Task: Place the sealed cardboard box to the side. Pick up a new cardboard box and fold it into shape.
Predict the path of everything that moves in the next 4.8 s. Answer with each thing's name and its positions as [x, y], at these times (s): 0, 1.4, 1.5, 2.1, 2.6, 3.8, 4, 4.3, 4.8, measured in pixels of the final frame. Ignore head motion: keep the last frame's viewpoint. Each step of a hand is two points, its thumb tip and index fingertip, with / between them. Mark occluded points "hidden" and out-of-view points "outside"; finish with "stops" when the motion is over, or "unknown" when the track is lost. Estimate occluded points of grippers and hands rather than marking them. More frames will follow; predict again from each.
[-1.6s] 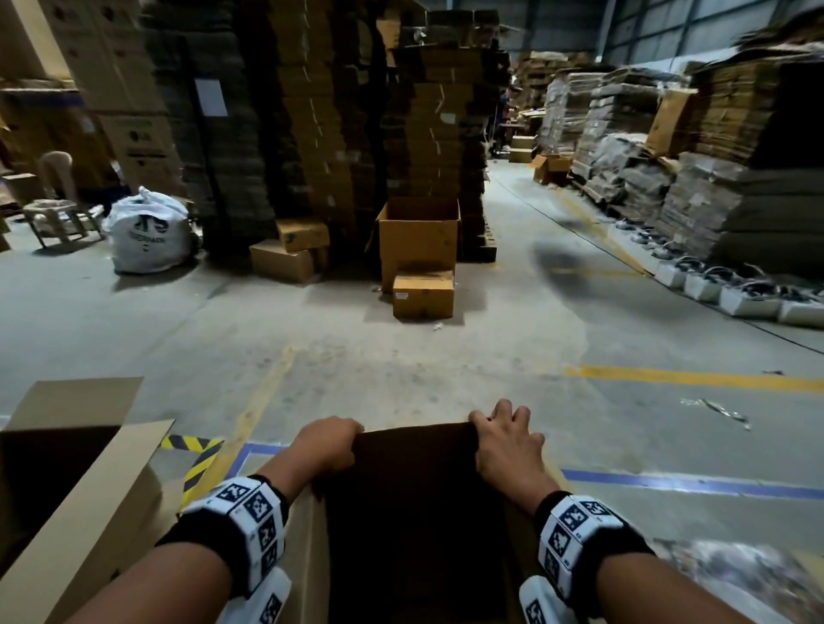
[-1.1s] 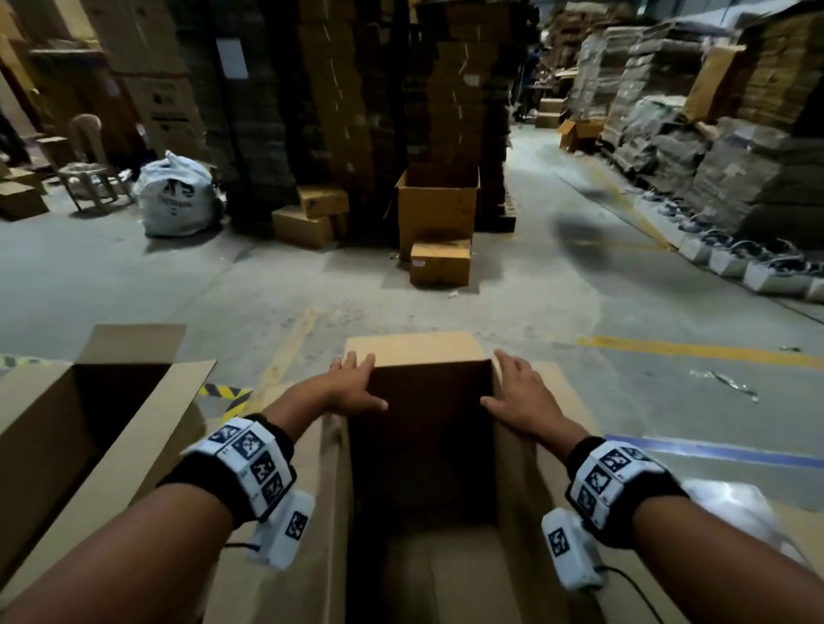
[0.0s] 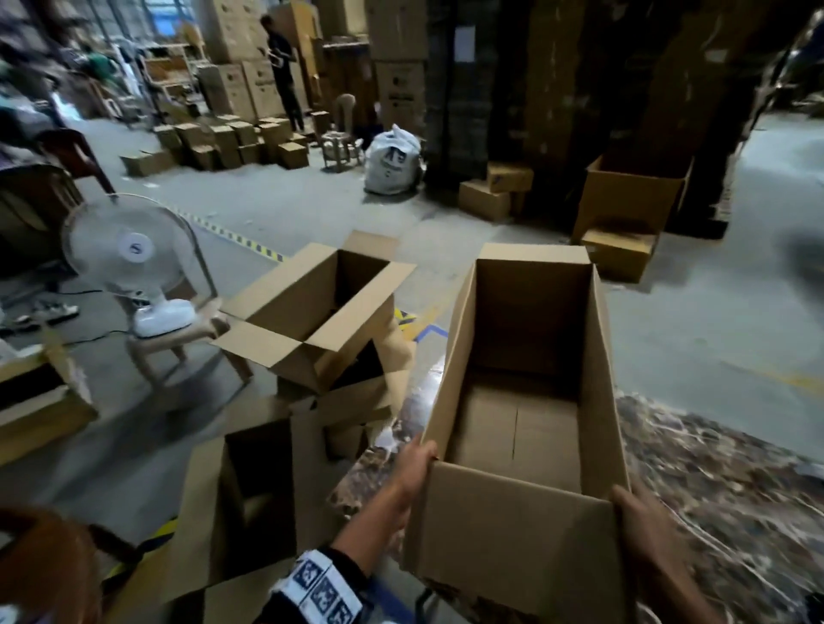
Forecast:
open brown cardboard box: [525, 418] [219, 483] [224, 480] [239, 470] stops
tape dispenser gun with yellowish roll: hidden hidden hidden hidden [574, 541] outside [804, 587] [564, 456] [504, 434]
left hand: [435, 450]/[441, 456] [160, 550]/[159, 547] [173, 545]/[165, 547] [205, 474]/[187, 466] [324, 376]/[308, 336] [663, 575]/[649, 541] [586, 528]/[569, 502] [472, 504]/[456, 485] [460, 490]/[456, 470]
right hand: [611, 493]/[599, 496] [259, 464]/[262, 450] [265, 462]/[272, 448] [261, 437]/[276, 427] [376, 381]/[402, 351] outside outside [564, 510]/[580, 510] [527, 458]/[538, 466]

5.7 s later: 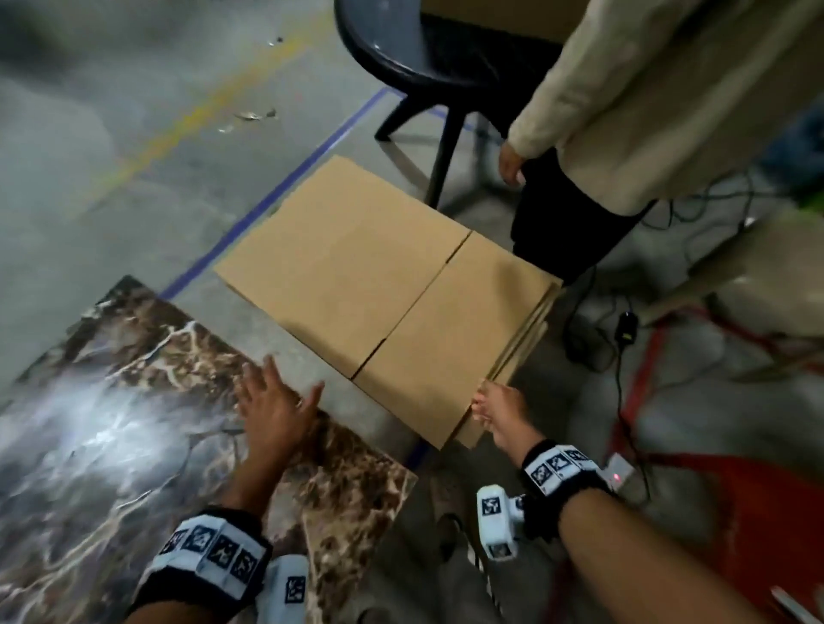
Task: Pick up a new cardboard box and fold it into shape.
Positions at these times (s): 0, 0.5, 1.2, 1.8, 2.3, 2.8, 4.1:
brown cardboard box: [386, 296] [386, 296] [398, 295] [400, 292] [288, 263] outside outside
left hand: [317, 380]/[267, 358] [313, 392]/[264, 371] [313, 392]/[268, 370] [327, 384]/[270, 364] [173, 355]/[183, 355] unknown
right hand: [482, 385]/[477, 389] [479, 386]/[472, 403] [455, 380]/[478, 391] [447, 355]/[448, 355] [340, 387]/[343, 387] unknown

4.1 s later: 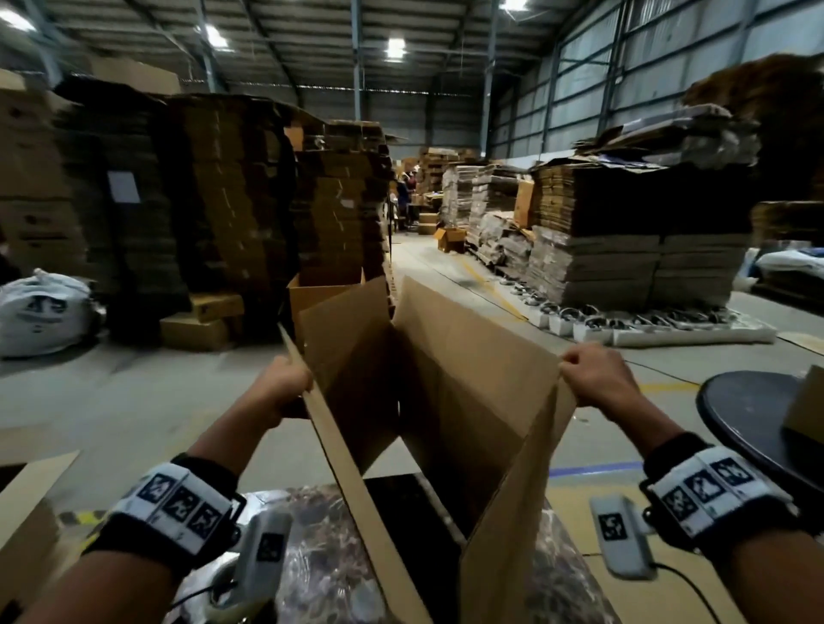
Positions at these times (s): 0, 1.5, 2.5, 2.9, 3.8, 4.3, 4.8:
brown cardboard box: [431, 444] [454, 494] [560, 583] [524, 559] [467, 443] [453, 414] [491, 449]
left hand: [309, 385]/[317, 380] [354, 355]/[371, 339] [498, 601]/[475, 550] [459, 567]/[432, 500] [383, 355]/[388, 355] [374, 342]/[376, 347] [376, 332]/[375, 322]
right hand: [564, 368]/[561, 385] [583, 422]/[584, 437] [534, 577]/[509, 518] [505, 600]/[495, 557] [429, 374]/[435, 348] [432, 337]/[429, 294] [452, 409]/[446, 398]

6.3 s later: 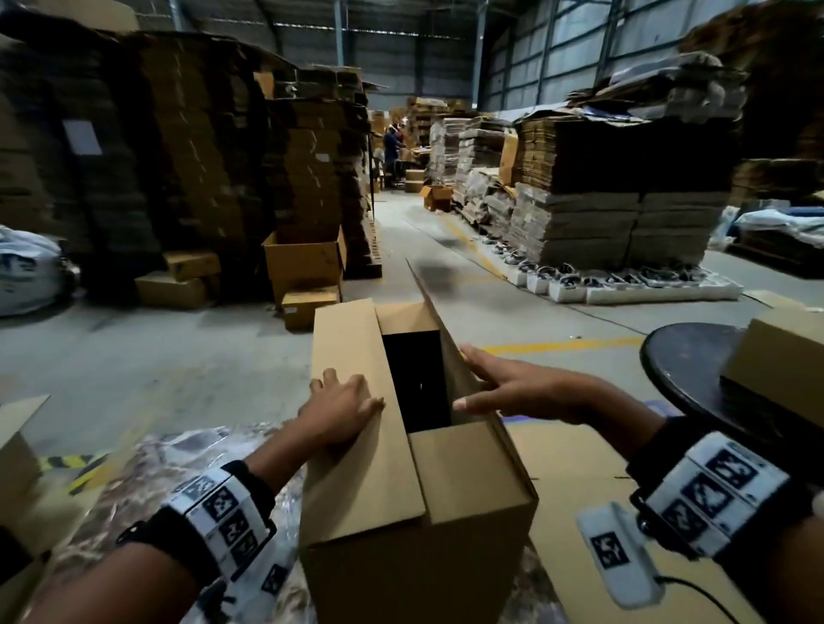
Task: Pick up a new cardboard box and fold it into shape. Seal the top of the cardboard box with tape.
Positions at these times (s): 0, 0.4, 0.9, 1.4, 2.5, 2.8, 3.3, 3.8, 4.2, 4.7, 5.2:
brown cardboard box: [412, 457] [399, 468] [391, 445] [385, 477] [396, 459] [402, 453] [393, 446] [352, 429] [352, 429] [352, 429] [380, 428]
tape dispenser gun with yellowish roll: [179, 525] [179, 525] [179, 525] [179, 525] [179, 525] [179, 525] [175, 521] [173, 530] [178, 533] [169, 434] [419, 343]
left hand: [381, 399]/[363, 382] [381, 439]/[335, 407] [377, 397]/[335, 382] [365, 462]/[335, 444] [379, 412]/[352, 395] [379, 434]/[359, 414] [238, 503]/[227, 496] outside outside [118, 457]/[125, 465] [305, 341]/[297, 348]
right hand: [453, 407]/[446, 351] [417, 463]/[442, 409] [405, 415]/[436, 404] [399, 466]/[427, 444] [416, 451]/[426, 421] [414, 447]/[427, 426] [327, 438]/[342, 405] [172, 551]/[193, 551] [155, 573]/[153, 575] [171, 488]/[166, 479] [409, 389]/[415, 398]

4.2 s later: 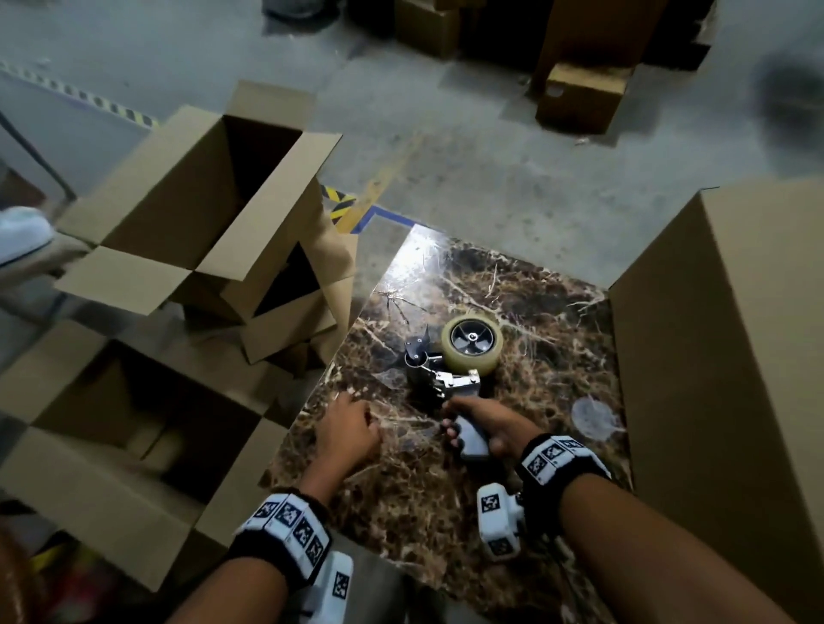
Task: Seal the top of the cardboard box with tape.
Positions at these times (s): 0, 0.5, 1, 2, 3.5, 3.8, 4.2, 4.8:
brown cardboard box: [734, 386] [734, 386] [813, 419] outside outside stops
tape dispenser gun with yellowish roll: [458, 371] [520, 292] outside outside [764, 300] [807, 308] [749, 306] [708, 298]
left hand: [378, 418]/[367, 414] [443, 283]/[450, 299] [747, 203]/[706, 204] [645, 319]/[568, 298] [645, 381]/[664, 350] [680, 300]/[730, 336] [661, 340]/[666, 340] [639, 344]/[658, 341]
right hand: [443, 412]/[445, 417] [529, 390]/[535, 384] outside outside [803, 412]/[798, 402] [809, 414]/[806, 404] [791, 419]/[804, 419] [760, 401]/[768, 399]

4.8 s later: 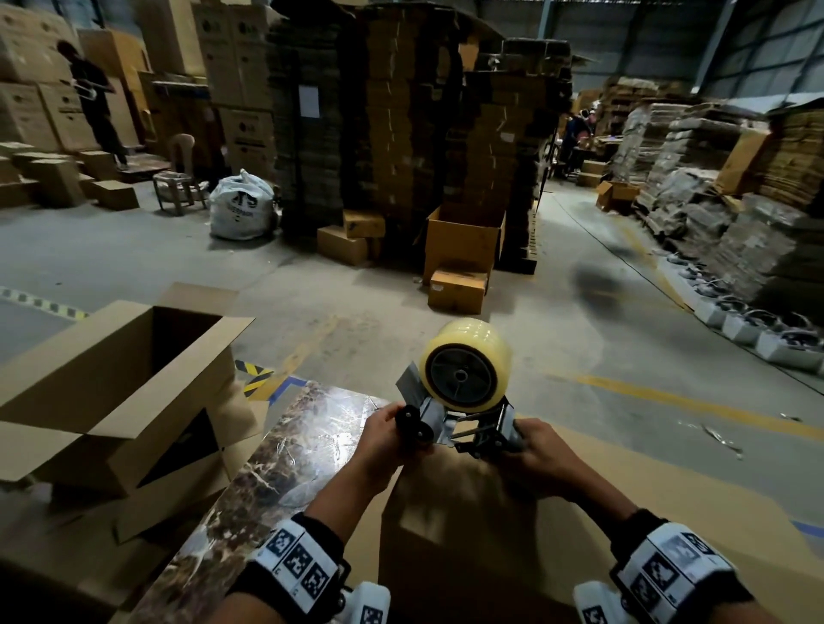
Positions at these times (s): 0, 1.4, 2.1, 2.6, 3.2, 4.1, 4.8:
brown cardboard box: [560, 534] [555, 522] [569, 530] [495, 512] [475, 530] [527, 536] [479, 441]
tape dispenser gun with yellowish roll: [460, 396] [453, 405] [452, 410] [427, 390] [418, 397] [464, 434] [426, 376]
left hand: [420, 427]/[425, 422] [417, 463]/[418, 442] [423, 481]/[429, 456] [376, 440]/[395, 422] [379, 441]/[395, 433] [414, 469]/[416, 455] [384, 400]/[386, 398]
right hand: [486, 453]/[493, 452] [502, 460]/[505, 456] [504, 464]/[507, 457] [444, 452]/[445, 439] [445, 456]/[457, 451] [499, 501]/[500, 488] [447, 423]/[448, 423]

